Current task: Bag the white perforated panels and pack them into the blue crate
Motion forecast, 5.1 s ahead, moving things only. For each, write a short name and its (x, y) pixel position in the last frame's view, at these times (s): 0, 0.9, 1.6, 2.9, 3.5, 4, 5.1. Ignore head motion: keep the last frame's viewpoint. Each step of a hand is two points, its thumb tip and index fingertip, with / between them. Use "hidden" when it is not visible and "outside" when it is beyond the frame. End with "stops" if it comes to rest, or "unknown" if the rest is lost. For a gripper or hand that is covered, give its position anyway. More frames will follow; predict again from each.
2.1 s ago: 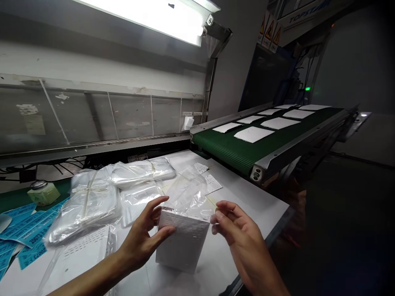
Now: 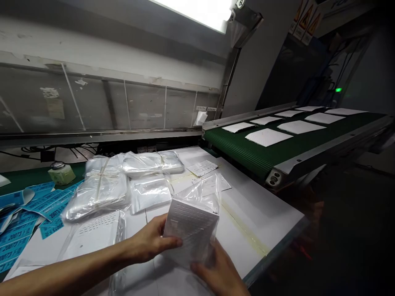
pair of white perforated panels: (189, 234) (175, 231) (136, 225) hidden hidden hidden (82, 265)
clear plastic bag: (194, 220) (177, 231) (138, 224) hidden hidden hidden (84, 265)
white perforated panel: (268, 136) (268, 136) (268, 136) (265, 135) (264, 135) (240, 131) (175, 254)
white perforated panel: (238, 127) (238, 127) (238, 127) (238, 127) (231, 122) (182, 185) (175, 241)
left hand: (185, 242)/(192, 224) (170, 210)/(175, 216) (118, 213)/(130, 218) (168, 162)/(166, 153) (237, 125)/(234, 124) (174, 154)/(179, 172) (155, 255)/(174, 230)
right hand: (195, 256)/(199, 231) (189, 273)/(201, 238) (149, 235)/(142, 235) (242, 142)/(254, 132) (248, 139)/(258, 137) (230, 159)/(240, 139) (198, 257)/(192, 232)

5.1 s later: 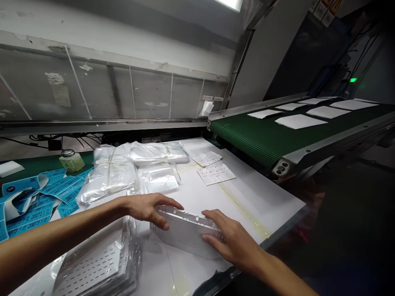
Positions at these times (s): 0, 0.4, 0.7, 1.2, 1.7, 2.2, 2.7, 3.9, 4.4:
white perforated panel: (187, 233) (185, 225) (182, 223) (178, 227) (209, 220) (213, 220) (219, 221) (178, 168) (199, 186)
white perforated panel: (187, 222) (185, 222) (181, 221) (177, 227) (207, 224) (206, 225) (208, 226) (168, 175) (190, 190)
clear plastic bag: hidden hidden hidden (160, 177) (160, 176) (161, 176) (163, 177) (159, 174) (185, 190)
left hand: (170, 232)/(185, 212) (176, 232)/(186, 216) (177, 234)/(185, 217) (177, 200)/(180, 200) (168, 185)/(166, 183) (173, 188)/(170, 185) (176, 185)/(173, 185) (172, 152)/(165, 155) (183, 171)/(179, 178)
right hand: (208, 236)/(201, 215) (205, 239)/(197, 216) (203, 236)/(198, 228) (200, 242)/(192, 234) (216, 211)/(209, 213) (214, 214)/(208, 214) (215, 214)/(209, 214) (164, 163)/(165, 168) (195, 179)/(187, 190)

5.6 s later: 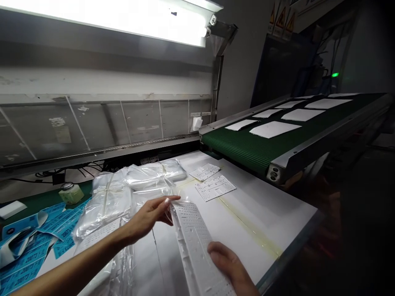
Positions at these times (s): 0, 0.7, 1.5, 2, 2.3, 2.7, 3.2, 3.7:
white perforated panel: (201, 253) (197, 241) (198, 246) (200, 249) (197, 259) (193, 242) (188, 237) (192, 235)
white perforated panel: (194, 255) (194, 237) (195, 243) (195, 246) (191, 257) (186, 243) (182, 239) (178, 242)
clear plastic bag: (178, 212) (194, 207) (197, 212) (201, 234) (204, 244) (191, 240) (188, 234) (193, 235)
left hand: (172, 201)/(181, 198) (180, 219)/(173, 194) (185, 260)/(195, 237) (186, 262)/(194, 246) (183, 265)/(192, 239) (176, 226)/(187, 222) (170, 216)/(179, 204) (168, 257)/(180, 257)
right hand: (209, 249)/(204, 246) (211, 231)/(215, 211) (209, 248)/(206, 226) (205, 278)/(207, 235) (199, 283)/(202, 254) (206, 265)/(209, 242) unknown

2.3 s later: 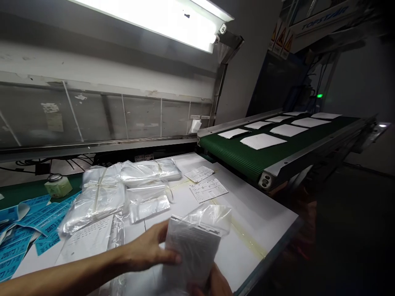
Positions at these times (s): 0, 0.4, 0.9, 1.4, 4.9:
white perforated panel: (188, 257) (186, 240) (183, 235) (187, 233) (75, 268)
white perforated panel: (188, 254) (184, 241) (182, 237) (178, 240) hidden
clear plastic bag: (196, 243) (184, 238) (183, 232) (188, 233) (76, 268)
white perforated panel: (262, 141) (262, 141) (262, 141) (262, 141) (214, 127)
white perforated panel: (233, 132) (233, 132) (233, 132) (233, 132) (209, 237)
left hand: (184, 262)/(192, 237) (177, 224)/(186, 221) (172, 214)/(179, 203) (171, 254)/(181, 254) (184, 219)/(206, 224)
right hand: (192, 279)/(196, 251) (203, 262)/(204, 241) unknown

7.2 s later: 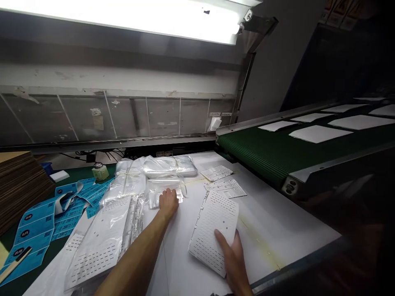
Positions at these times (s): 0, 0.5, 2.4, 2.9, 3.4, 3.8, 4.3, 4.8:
white perforated panel: (215, 230) (214, 231) hidden (206, 239) (216, 248) (218, 248) (220, 233) (214, 230)
white perforated panel: (212, 229) (211, 229) hidden (200, 238) (207, 246) (212, 246) (217, 232) (214, 228)
clear plastic bag: (165, 196) (166, 194) (166, 186) (171, 174) (227, 190) (221, 186) (224, 203) (215, 214)
left hand: (178, 198)/(174, 194) (178, 197)/(176, 194) (180, 186)/(175, 193) (172, 163)/(178, 159) (226, 185)/(224, 175) (207, 183)/(207, 178) (211, 222)/(213, 197) unknown

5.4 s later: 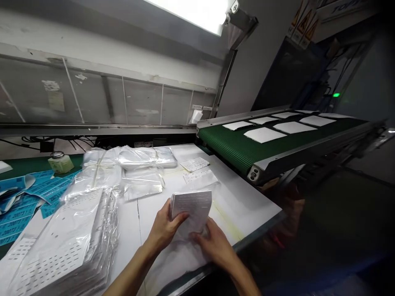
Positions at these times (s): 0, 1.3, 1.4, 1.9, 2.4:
white perforated panel: (190, 217) (182, 233) (177, 235) (173, 249) (144, 234)
white perforated panel: (189, 215) (181, 231) (176, 235) (173, 249) (143, 235)
clear plastic bag: (191, 209) (184, 229) (179, 232) (175, 247) (145, 232)
left hand: (187, 214)/(184, 204) (180, 230)/(178, 213) (177, 225)/(176, 218) (160, 228)/(172, 229) (117, 231)/(131, 205)
right hand: (197, 230)/(197, 215) (186, 257)/(186, 229) (183, 263)/(184, 230) (182, 261)/(178, 259) (158, 217)/(166, 195)

